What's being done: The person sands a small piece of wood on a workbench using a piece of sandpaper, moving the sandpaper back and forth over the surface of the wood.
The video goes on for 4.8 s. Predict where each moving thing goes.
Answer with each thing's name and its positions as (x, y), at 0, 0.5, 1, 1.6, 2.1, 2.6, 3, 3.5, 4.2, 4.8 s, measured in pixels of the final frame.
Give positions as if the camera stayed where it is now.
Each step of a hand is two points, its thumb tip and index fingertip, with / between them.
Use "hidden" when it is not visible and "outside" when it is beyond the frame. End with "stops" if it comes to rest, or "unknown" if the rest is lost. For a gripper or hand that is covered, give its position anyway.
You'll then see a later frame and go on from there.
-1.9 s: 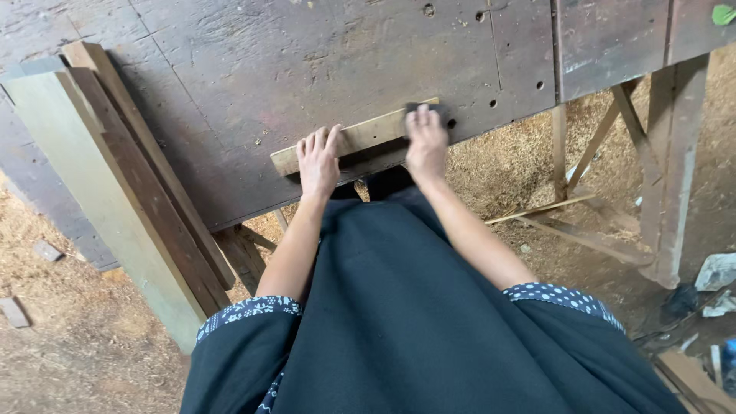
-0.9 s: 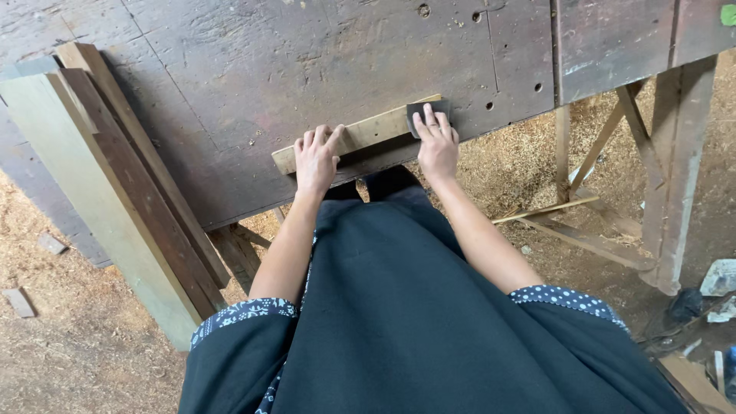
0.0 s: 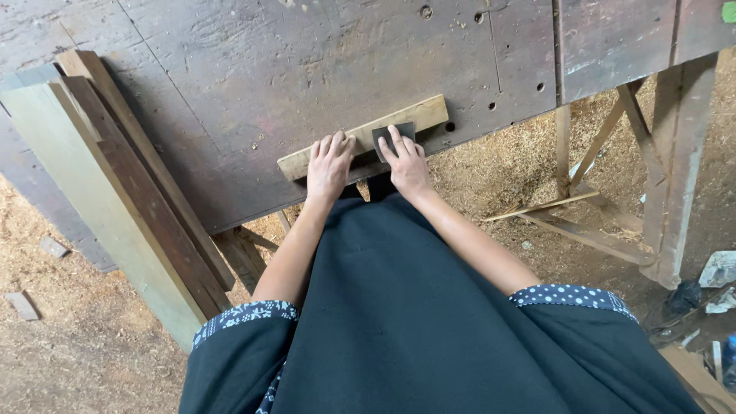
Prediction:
small light wooden strip: (363, 137) (361, 139) (363, 141) (359, 144) (361, 147) (365, 145) (366, 143) (371, 131) (391, 119) (385, 116)
dark square of sandpaper: (394, 140) (431, 113) (434, 106) (378, 126) (429, 123) (404, 136) (412, 130) (414, 114) (392, 114) (385, 108)
left hand: (349, 161)/(352, 137) (342, 163)/(353, 141) (347, 164)/(343, 134) (346, 164)/(341, 135) (337, 174)/(327, 136) (325, 170)/(321, 141) (330, 169)/(323, 137) (321, 168)/(314, 138) (336, 149)/(335, 133) (333, 145)/(331, 128)
right hand: (393, 155)/(381, 139) (425, 129)/(419, 112) (422, 121)/(416, 105) (388, 137)/(373, 127) (422, 136)/(410, 121) (412, 159)/(395, 139) (413, 144)/(398, 127) (408, 128)/(397, 111) (385, 134)/(379, 113) (381, 127)/(375, 113)

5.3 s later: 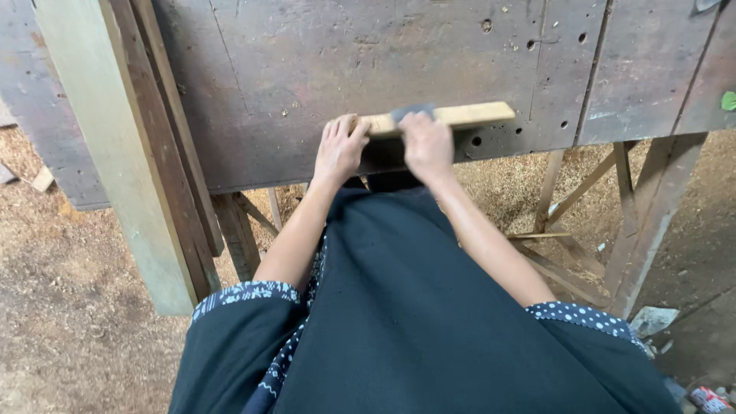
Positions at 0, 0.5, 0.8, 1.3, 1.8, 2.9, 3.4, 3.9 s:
small light wooden strip: (421, 120) (419, 129) (421, 132) (413, 132) (417, 132) (425, 136) (425, 133) (415, 135)
dark square of sandpaper: (414, 117) (399, 134) (396, 139) (433, 126) (418, 128) (382, 140) (376, 141) (438, 130)
left hand: (365, 143)/(366, 125) (363, 152)/(363, 123) (363, 154)/(364, 122) (363, 157)/(364, 127) (362, 154)/(362, 124) (352, 155)/(350, 112) (345, 153)/(352, 113) (353, 157)/(353, 127)
right hand: (412, 131)/(407, 135) (401, 157)/(390, 142) (388, 159)/(380, 141) (423, 141)/(419, 126) (404, 145)/(400, 130) (383, 165)/(368, 150) (376, 170)/(361, 152) (426, 148)/(419, 130)

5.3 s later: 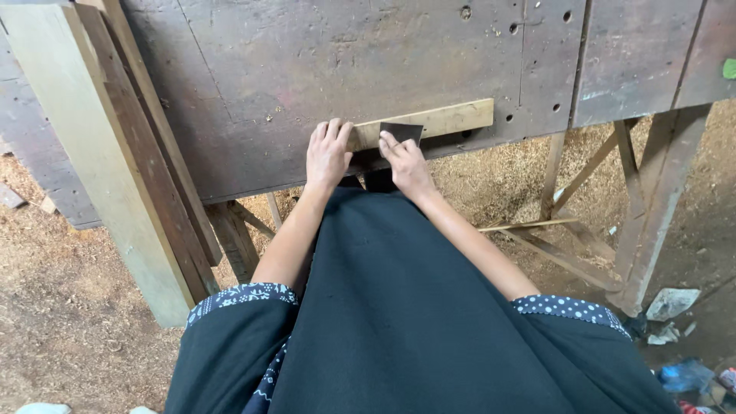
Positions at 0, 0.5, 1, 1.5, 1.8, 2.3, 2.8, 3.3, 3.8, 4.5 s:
small light wooden strip: (405, 124) (402, 125) (404, 124) (406, 123) (406, 125) (400, 121) (409, 116) (412, 113) stops
dark square of sandpaper: (400, 137) (413, 128) (413, 126) (376, 131) (372, 130) (403, 120) (412, 115) (369, 113) (394, 101) (377, 108)
left hand: (347, 152)/(349, 120) (347, 154)/(349, 123) (348, 152)/(350, 120) (348, 156)/(350, 118) (340, 153)/(343, 122) (336, 151)/(342, 122) (344, 144)/(344, 128) (348, 137)/(344, 118) (346, 137)/(335, 111) (342, 140)/(320, 100)
right hand: (398, 149)/(384, 136) (406, 154)/(394, 139) (403, 149)/(393, 130) (378, 161)/(366, 146) (370, 159)/(357, 143) (393, 141)/(387, 133) (398, 130)/(389, 119) (371, 140)/(359, 124) (383, 128)/(373, 116) (366, 132)/(354, 125)

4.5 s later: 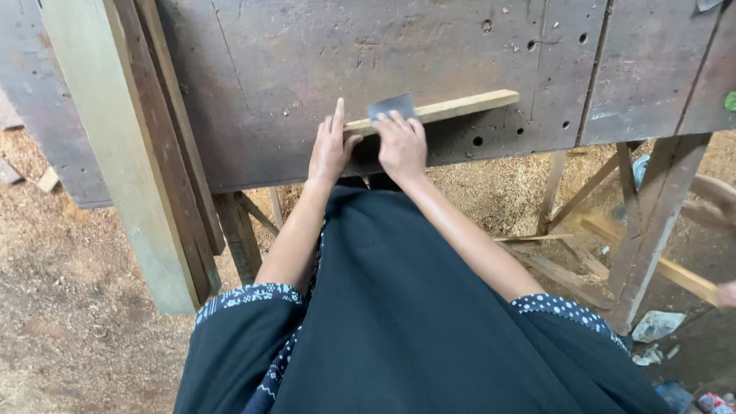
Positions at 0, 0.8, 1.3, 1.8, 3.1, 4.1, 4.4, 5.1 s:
small light wooden strip: (423, 114) (421, 110) (413, 132) (412, 129) (408, 133) (416, 133) stops
dark square of sandpaper: (392, 112) (493, 89) (438, 123) (408, 122) (445, 126) (425, 137) (445, 138) (478, 117)
left hand: (355, 141)/(337, 100) (358, 141)/(356, 128) (351, 154)/(356, 129) (351, 156)/(341, 123) (347, 157)/(339, 131) (361, 155)/(364, 126) stops
right hand: (380, 134)/(368, 127) (482, 99)/(473, 90) (430, 138)/(423, 131) (392, 139)/(387, 128) (420, 137)/(416, 132) (413, 149)/(408, 142) (433, 145)/(429, 140) (454, 120)/(452, 122)

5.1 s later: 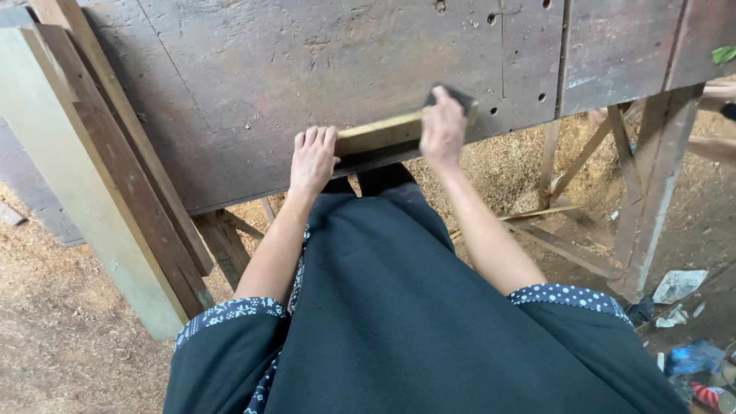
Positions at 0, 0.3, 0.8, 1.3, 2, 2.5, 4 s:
small light wooden strip: (389, 130) (387, 139) (379, 122) (376, 122) (375, 133) (373, 129) (386, 132)
dark square of sandpaper: (451, 102) (414, 120) (385, 118) (384, 123) (409, 126) (405, 126) (434, 120)
left hand: (335, 156)/(332, 128) (334, 155)/(333, 139) (344, 143)/(344, 120) (345, 139)/(350, 122) (345, 149)/(350, 128) (344, 149)/(351, 125) (373, 162)/(381, 121)
right hand: (426, 109)/(425, 111) (403, 134)/(404, 132) (376, 134)/(371, 109) (389, 141)/(374, 118) (407, 136)/(398, 111) (407, 148)/(395, 122) (410, 137)/(414, 112)

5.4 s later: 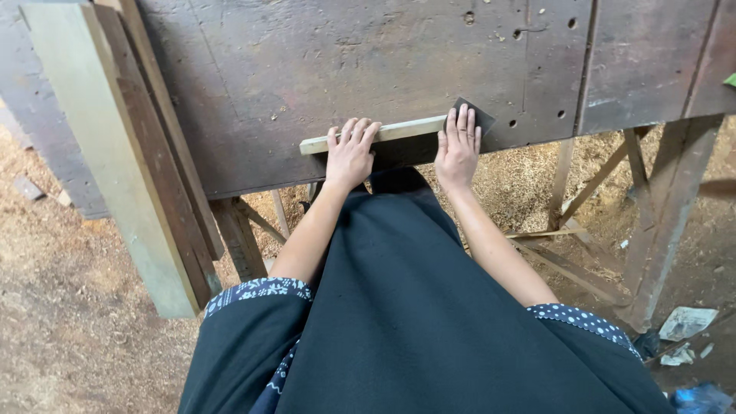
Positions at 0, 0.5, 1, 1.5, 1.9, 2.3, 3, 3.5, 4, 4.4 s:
small light wooden strip: (391, 132) (390, 130) (393, 125) (405, 128) (408, 130) (405, 130) (398, 133) (402, 132) (406, 132) (410, 130)
dark square of sandpaper: (469, 121) (419, 124) (408, 126) (431, 119) (439, 122) (435, 120) (463, 116) (422, 125) (387, 136) (377, 137)
left hand: (368, 156)/(374, 123) (369, 154)/(376, 121) (364, 157)/(364, 115) (362, 163)/(361, 118) (364, 150)/(362, 120) (362, 148)/(360, 118) (361, 155)/(360, 119) (362, 156)/(363, 120) (349, 154)/(348, 119) (345, 150)/(350, 130)
right hand: (438, 129)/(446, 104) (404, 143)/(405, 118) (395, 149)/(393, 124) (407, 138)/(404, 114) (409, 140)/(409, 116) (406, 136)/(409, 111) (436, 130)/(438, 108) (401, 141)/(401, 117) (379, 159)/(372, 136) (373, 155)/(366, 134)

